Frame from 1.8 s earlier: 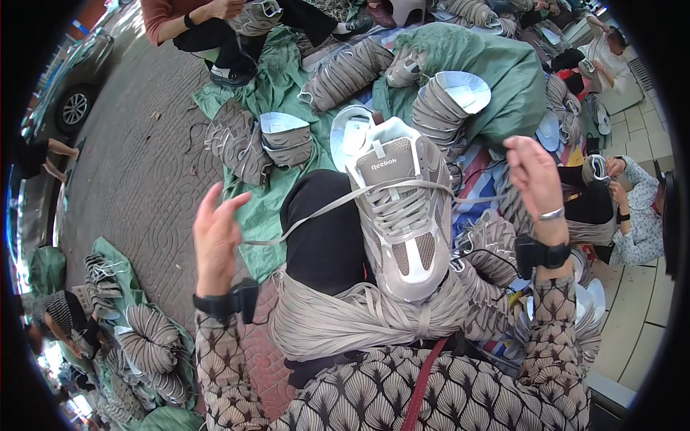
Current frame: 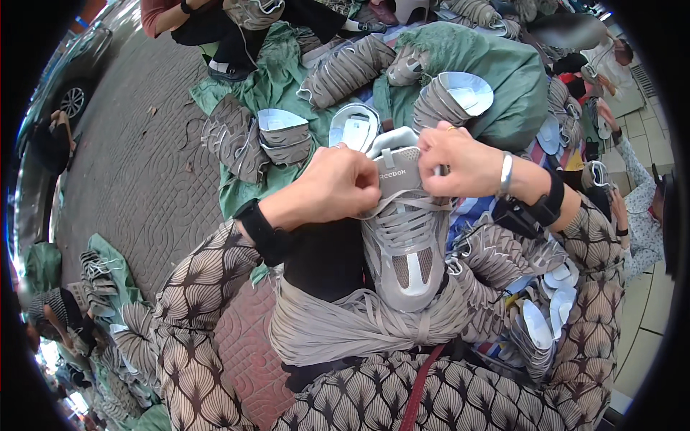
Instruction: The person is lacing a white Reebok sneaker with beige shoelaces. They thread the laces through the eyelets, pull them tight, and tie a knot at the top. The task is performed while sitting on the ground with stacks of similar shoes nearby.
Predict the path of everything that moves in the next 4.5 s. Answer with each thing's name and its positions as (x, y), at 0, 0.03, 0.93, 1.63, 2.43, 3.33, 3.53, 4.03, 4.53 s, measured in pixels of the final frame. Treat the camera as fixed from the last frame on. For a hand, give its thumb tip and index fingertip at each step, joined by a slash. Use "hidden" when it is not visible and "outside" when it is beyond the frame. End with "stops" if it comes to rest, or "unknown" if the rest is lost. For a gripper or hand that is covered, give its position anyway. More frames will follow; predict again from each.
beige shoelace: (404, 218) (404, 216) (400, 208) (402, 207) (404, 212) (403, 213) (400, 210) (397, 205) (381, 211)
left hand: (373, 196)/(364, 194) (377, 180)/(369, 181) (386, 35)/(402, 47) (360, 163)/(364, 171) (414, 176)/(414, 166) (412, 172)/(413, 166) (388, 161)/(385, 158) (291, 155)/(288, 160) (237, 222)/(235, 239)
right hand: (432, 184)/(438, 181) (425, 172)/(431, 171) (386, 4)/(380, 11) (447, 163)/(432, 146) (440, 167)/(438, 157) (428, 162)/(427, 152) (455, 150)/(439, 140) (438, 163)/(429, 161) (387, 198)/(378, 188)

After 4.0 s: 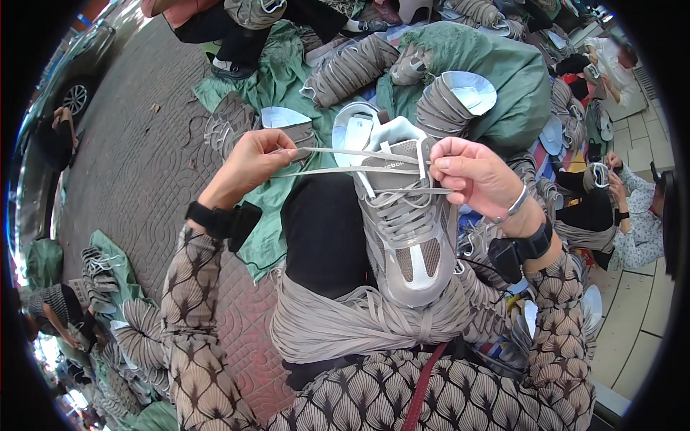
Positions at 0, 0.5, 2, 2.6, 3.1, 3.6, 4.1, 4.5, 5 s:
beige shoelace: (400, 201) (384, 207) (389, 205) (396, 204) (401, 212) (403, 210) (400, 214) (402, 208) (391, 194)
left hand: (294, 152)/(291, 157) (240, 216)/(238, 234) (361, 191)/(357, 186) (375, 159)/(366, 166) (331, 131)/(344, 113) (363, 211)/(367, 194) (359, 235)/(353, 222) (341, 229)/(338, 193) (416, 292)/(438, 249)
right hand: (441, 159)/(433, 158) (390, 194)/(381, 184) (393, 246)/(389, 239) (400, 174)/(393, 181) (411, 189)/(398, 182) (448, 192)/(435, 186) (430, 206)/(435, 203) (463, 174)/(454, 156) (433, 224)/(442, 189)

